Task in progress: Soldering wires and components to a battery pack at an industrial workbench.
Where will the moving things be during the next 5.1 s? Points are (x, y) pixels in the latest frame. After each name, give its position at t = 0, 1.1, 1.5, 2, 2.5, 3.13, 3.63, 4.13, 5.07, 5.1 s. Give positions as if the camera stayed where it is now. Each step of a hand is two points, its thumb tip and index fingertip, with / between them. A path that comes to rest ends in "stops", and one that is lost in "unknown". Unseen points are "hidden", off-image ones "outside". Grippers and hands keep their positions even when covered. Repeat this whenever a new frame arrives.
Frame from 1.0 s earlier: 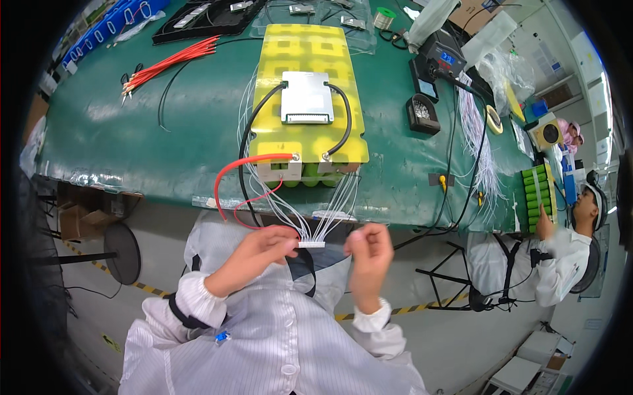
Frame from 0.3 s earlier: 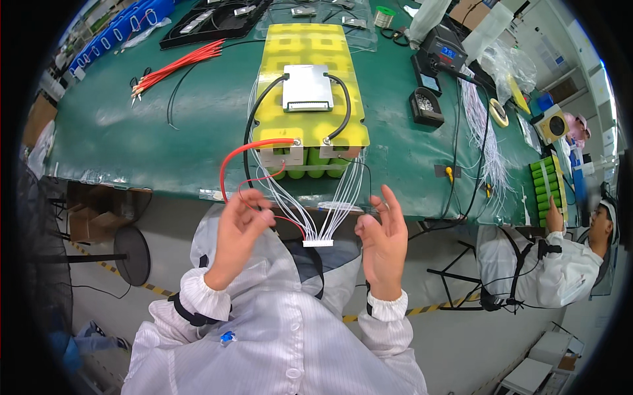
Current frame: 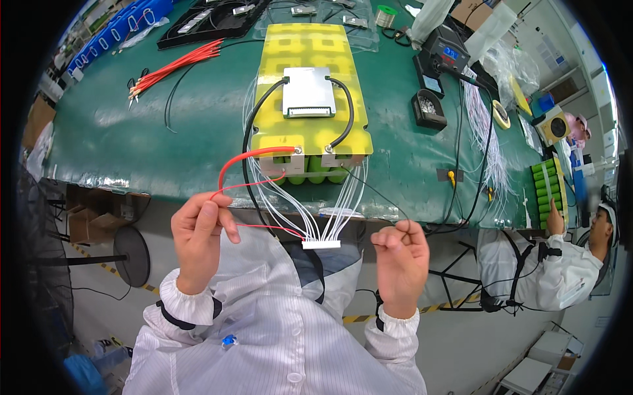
white wire harness with multi-pin connector: (320, 240) (319, 251) (302, 253) (310, 247) (310, 244) (312, 243) (322, 243) (332, 241) stops
left hand: (210, 203)/(230, 201) (283, 213)/(296, 206) (257, 207)/(267, 204) (268, 214)/(276, 210) (270, 215)/(275, 214) (273, 216)/(279, 213) (284, 230)/(295, 227) (335, 232)/(339, 225) (335, 236)/(331, 227) (335, 236)/(331, 226)
right hand: (394, 241)/(396, 218) (329, 246)/(329, 230) (349, 228)/(357, 202) (385, 164)/(366, 158) (359, 118)/(357, 117) (354, 104)/(351, 93) (392, 161)/(376, 151) (375, 178)/(371, 162) (391, 173)/(382, 164) (391, 173)/(382, 164)

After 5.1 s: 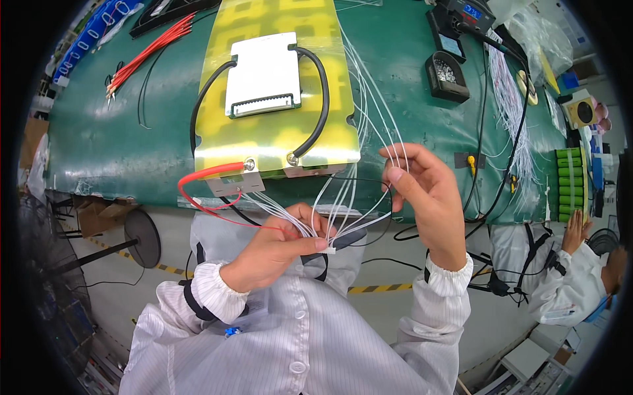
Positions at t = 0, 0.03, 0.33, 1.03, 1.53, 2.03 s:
white wire harness with multi-pin connector: (326, 242) (327, 242) (328, 241) (322, 244) (317, 242) (310, 242)
left hand: (324, 243)/(319, 230) (324, 242)/(319, 230) (325, 241)/(320, 227) (320, 233)/(327, 215) (325, 226)/(334, 218) (215, 240)/(211, 208)
right hand: (393, 170)/(383, 154) (394, 170)/(384, 154) (400, 166)/(390, 152) (352, 180)/(372, 147) (364, 179)/(372, 146) (407, 189)/(421, 161)

